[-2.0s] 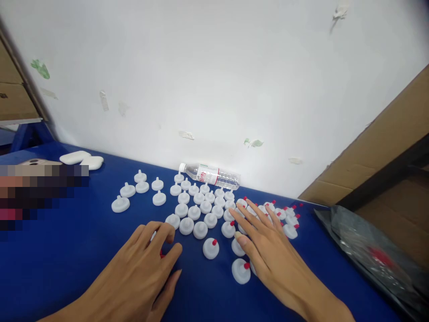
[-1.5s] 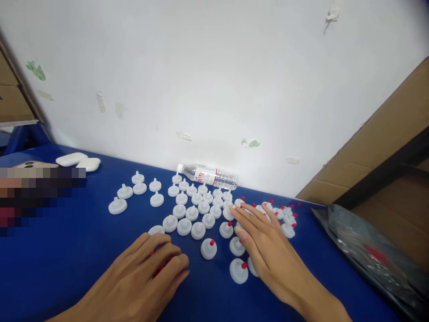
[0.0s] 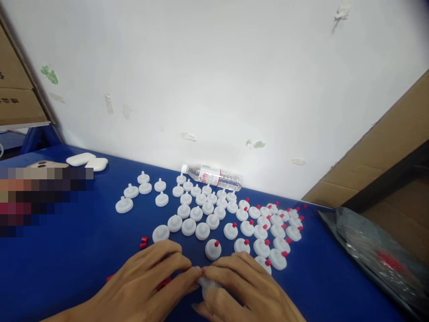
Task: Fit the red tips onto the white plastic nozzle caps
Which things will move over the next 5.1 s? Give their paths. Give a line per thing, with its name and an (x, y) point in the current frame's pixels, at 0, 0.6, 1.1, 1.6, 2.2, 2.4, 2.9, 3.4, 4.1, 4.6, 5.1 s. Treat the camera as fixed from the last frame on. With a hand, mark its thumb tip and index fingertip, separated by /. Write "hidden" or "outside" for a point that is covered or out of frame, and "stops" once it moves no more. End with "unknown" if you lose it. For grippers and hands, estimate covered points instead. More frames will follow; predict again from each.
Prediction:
white nozzle cap: (209, 286) (209, 284) (209, 281) (237, 218) (236, 210) (231, 212) (231, 215) (229, 219) stops
white nozzle cap: (202, 231) (202, 231) (202, 231) (202, 231) (202, 231) (202, 231) (202, 231) (202, 231) (202, 231) (203, 232) (212, 262)
white nozzle cap with red tip: (213, 250) (213, 250) (213, 250) (213, 250) (213, 250) (213, 250) (213, 250) (213, 250) (213, 250) (213, 250) (221, 235)
small red tip: hidden (191, 278) (193, 277) (239, 209) (240, 202) (238, 204) (235, 208) (232, 213) stops
left hand: (181, 284)/(199, 275) (187, 279)/(195, 276) (188, 278)/(195, 283) (179, 261)/(193, 265) (180, 264)/(192, 268) (180, 264)/(191, 273) (180, 266)/(191, 277) (181, 267)/(191, 280) (179, 267)/(202, 265) (175, 290)/(212, 247) (195, 306)/(222, 284)

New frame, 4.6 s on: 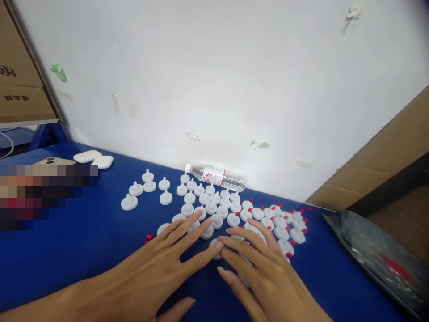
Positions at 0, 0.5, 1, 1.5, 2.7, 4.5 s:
white nozzle cap: (207, 232) (216, 262) (213, 269) (212, 269) (212, 278) hidden
white nozzle cap with red tip: (217, 248) (225, 236) stops
left hand: (179, 289)/(217, 247) (199, 305)/(226, 285) (187, 268)/(188, 272) (187, 266)/(183, 274) (204, 307)/(200, 280) (203, 305)/(196, 298)
right hand: (224, 267)/(218, 254) (223, 271)/(215, 247) (214, 279)/(211, 256) (213, 277)/(210, 258) (210, 288)/(208, 267) unknown

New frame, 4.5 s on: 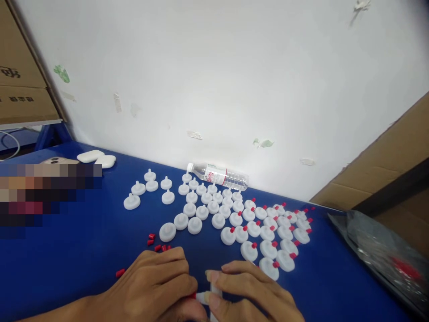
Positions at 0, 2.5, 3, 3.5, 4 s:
white nozzle cap: hidden (241, 200) (237, 190) (197, 247) (186, 242)

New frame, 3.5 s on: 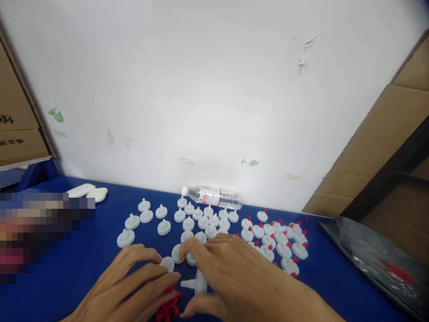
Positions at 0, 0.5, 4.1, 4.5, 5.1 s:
white nozzle cap: (198, 284) (186, 280) (236, 228) stops
white nozzle cap: (233, 216) (233, 216) (234, 215) (220, 232) (189, 269)
right hand: outside/(182, 259) (162, 308)/(171, 266) (231, 210)/(238, 222) (216, 240)/(210, 238) (189, 289)/(179, 268)

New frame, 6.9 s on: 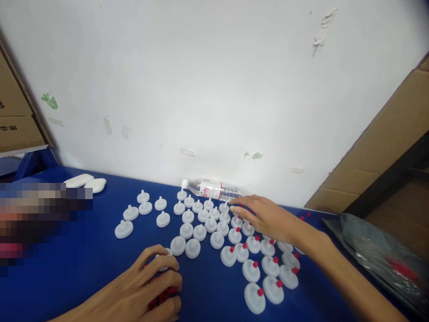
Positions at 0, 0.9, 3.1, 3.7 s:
white nozzle cap: hidden (202, 244) (169, 298) (235, 200)
left hand: (178, 305)/(175, 314) (164, 273)/(177, 266) (155, 290)/(156, 310) (166, 288)/(175, 296)
right hand: (232, 209)/(228, 204) (200, 261)/(188, 239) (159, 305)/(168, 321) (231, 200)/(231, 206)

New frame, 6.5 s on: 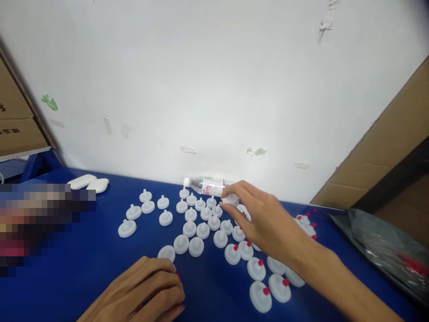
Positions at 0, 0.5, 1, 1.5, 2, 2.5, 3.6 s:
white nozzle cap: (231, 200) (205, 270) (192, 287) (183, 266) (194, 258) (209, 249) (240, 209)
small red tip: hidden hidden hidden (165, 264) (174, 260) (184, 255) hidden
right hand: (225, 203)/(221, 200) (203, 300)/(180, 232) outside/(167, 250) (175, 282)/(166, 216) (173, 283)/(150, 245) (205, 256)/(180, 242) (235, 206)/(229, 203)

